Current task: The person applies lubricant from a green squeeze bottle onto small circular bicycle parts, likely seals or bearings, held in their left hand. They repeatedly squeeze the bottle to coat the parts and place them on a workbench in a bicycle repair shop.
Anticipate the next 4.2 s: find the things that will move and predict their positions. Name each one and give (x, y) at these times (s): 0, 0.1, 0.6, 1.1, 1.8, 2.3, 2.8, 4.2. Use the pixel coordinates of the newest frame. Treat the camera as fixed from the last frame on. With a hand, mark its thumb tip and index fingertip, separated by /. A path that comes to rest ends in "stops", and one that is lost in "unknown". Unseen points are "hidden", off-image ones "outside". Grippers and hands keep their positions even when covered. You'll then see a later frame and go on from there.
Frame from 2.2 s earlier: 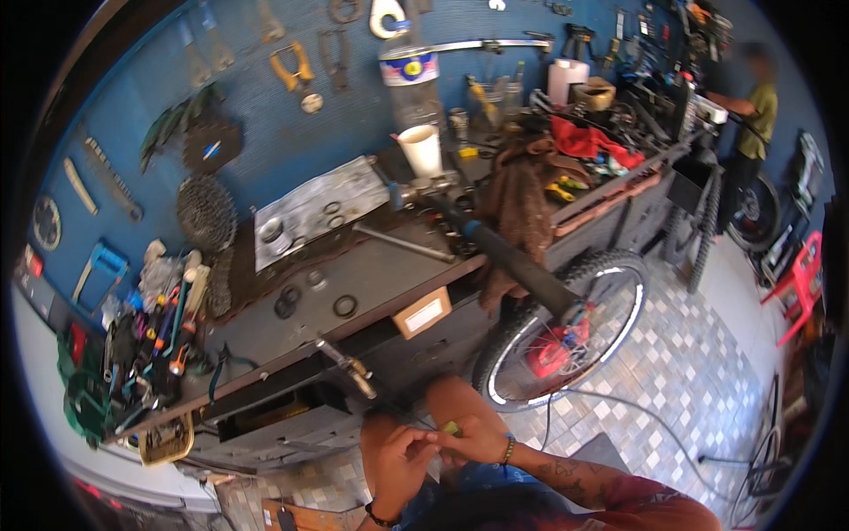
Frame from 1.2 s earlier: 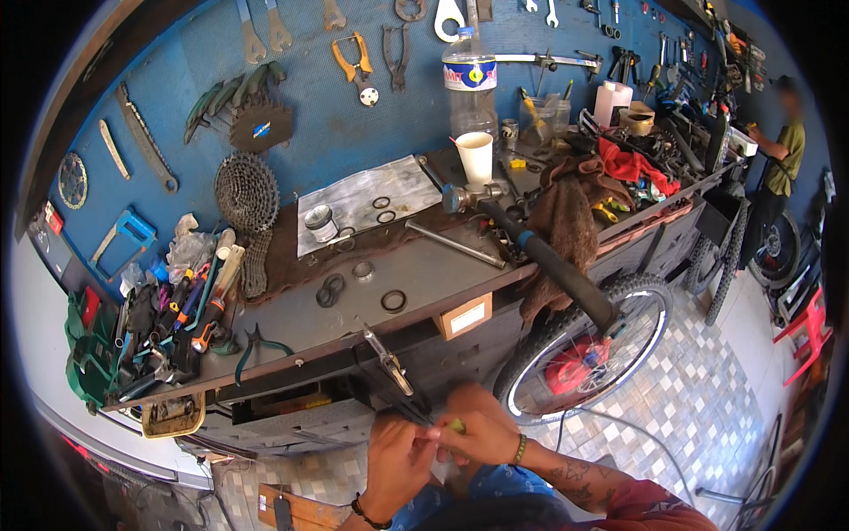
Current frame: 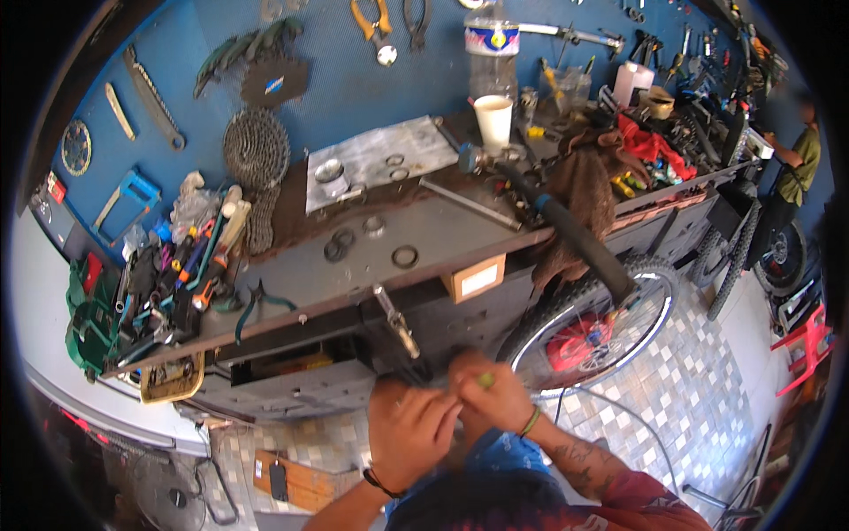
green squeeze bottle: (486, 381) (520, 361) (468, 166) (457, 157) (382, 297) (374, 316) (371, 334) (368, 356)
black ring seal: (405, 256) (405, 256) (405, 256) (391, 234) (381, 392) (391, 394) (393, 400) (403, 398)
left hand: (452, 407)/(454, 400) (420, 380)/(415, 365) (403, 231)/(402, 214) (398, 242)/(385, 243) (355, 394)/(390, 389) (358, 394)/(389, 364) (357, 400)/(387, 368) (380, 407)/(398, 368)
right hand: (460, 383)/(460, 393) (491, 361)/(482, 375) (476, 93)/(440, 125) (461, 82)/(426, 116) (378, 168)/(328, 273) (358, 218)/(329, 305) (355, 237)/(328, 323) (337, 263)/(347, 347)

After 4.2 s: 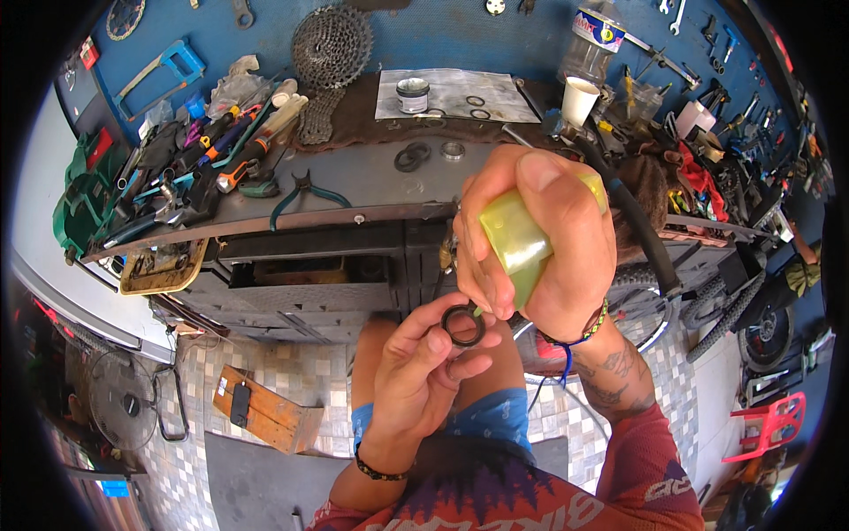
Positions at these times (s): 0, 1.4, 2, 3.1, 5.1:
green squeeze bottle: (519, 247) (529, 245) (534, 241) (538, 240) hidden
left hand: (433, 332)/(457, 293) (438, 328)/(455, 290) (441, 329)/(457, 290) (452, 332)/(461, 289) (459, 333)/(463, 290)
right hand: (536, 134)/(476, 238) (540, 151)/(480, 224) (545, 154)/(489, 216) (548, 158)/(492, 216) unknown

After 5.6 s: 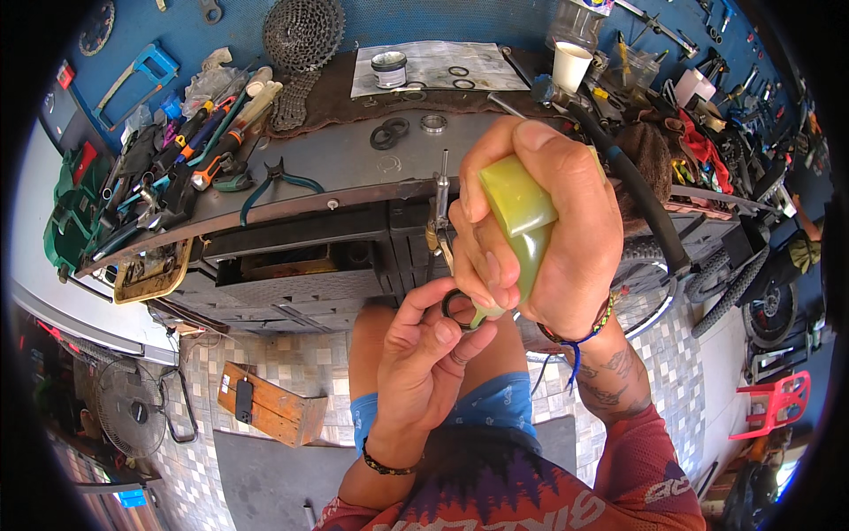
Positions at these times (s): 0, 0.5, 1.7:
green squeeze bottle: (521, 223) (514, 223) (496, 224)
right hand: (529, 125)/(464, 193) (535, 102)/(466, 200) (517, 99)/(448, 198)

